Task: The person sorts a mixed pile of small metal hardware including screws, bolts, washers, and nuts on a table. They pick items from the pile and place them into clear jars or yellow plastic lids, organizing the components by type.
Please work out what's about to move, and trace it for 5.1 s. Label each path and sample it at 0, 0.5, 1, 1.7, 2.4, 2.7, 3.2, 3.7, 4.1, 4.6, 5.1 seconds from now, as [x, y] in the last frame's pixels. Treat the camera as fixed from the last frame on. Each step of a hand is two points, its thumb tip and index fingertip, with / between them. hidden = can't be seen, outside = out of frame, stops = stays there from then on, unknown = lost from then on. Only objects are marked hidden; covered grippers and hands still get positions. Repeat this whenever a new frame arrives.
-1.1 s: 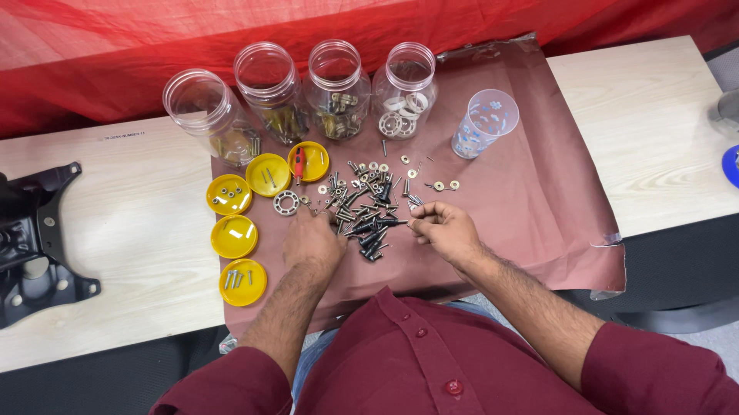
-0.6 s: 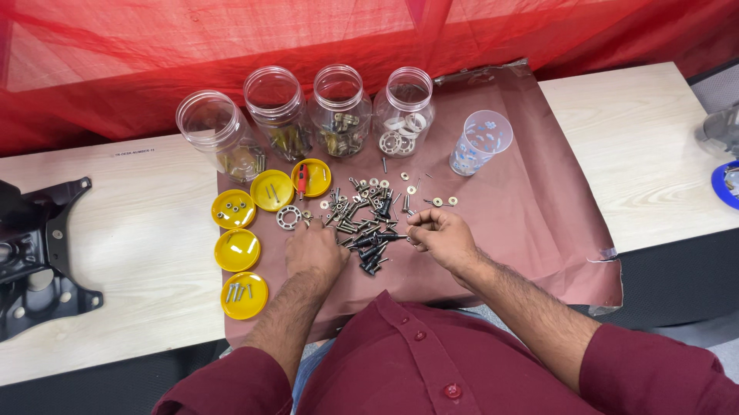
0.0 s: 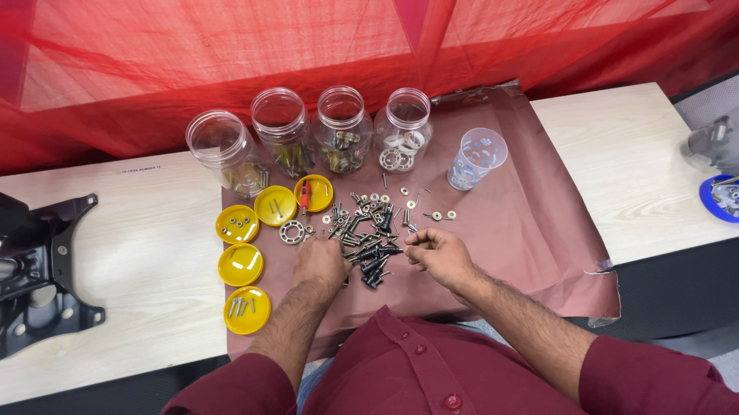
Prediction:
silver screw: hidden [361, 247] [401, 197] [419, 188] [361, 219] [347, 233] [191, 142] hidden hidden hidden hidden
large black bolt: [386, 221] [386, 221] [386, 221] [386, 221] [386, 221] [386, 221] [386, 221] [386, 221] [386, 221] [385, 232] [389, 239]
left hand: [346, 262]/[338, 255] [374, 250]/[363, 246] [353, 224]/[355, 224] [389, 215]/[380, 189] [360, 219]/[364, 205] [339, 233]/[345, 226] [202, 142]/[194, 138] [244, 191]/[238, 182] [311, 269]/[309, 259] [322, 289]/[316, 279] [320, 289]/[316, 280]
right hand: [409, 249]/[407, 245] [375, 244]/[370, 244] [411, 200]/[404, 200] [423, 195]/[414, 184] [373, 230]/[365, 222] [356, 245]/[348, 237] [353, 251]/[345, 243] [385, 248]/[385, 238] [384, 250]/[393, 219] [382, 240]/[383, 229] [381, 252]/[387, 239]

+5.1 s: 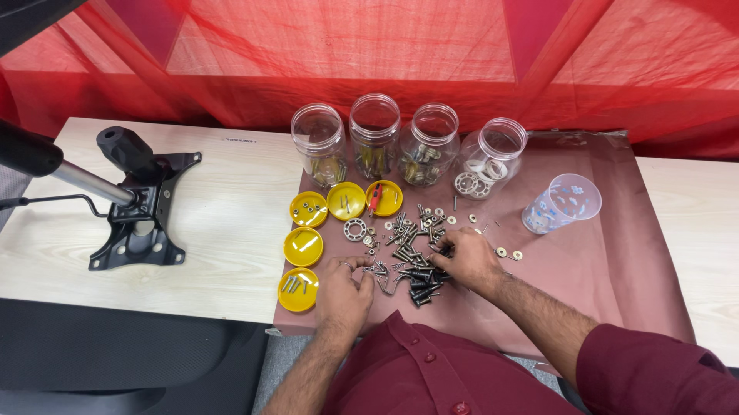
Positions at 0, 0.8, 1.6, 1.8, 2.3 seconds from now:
large black bolt: [445, 249] [407, 246] [402, 215] [407, 213] [410, 212]
left hand: [370, 275]/[367, 266] [400, 266]/[397, 246] [386, 226]/[387, 215] [388, 223]/[387, 215] [394, 221]/[393, 213]
right hand: [433, 259]/[442, 249] [417, 234]/[409, 237] [416, 218]/[406, 213] [421, 219]/[411, 214] [436, 214]/[425, 204]

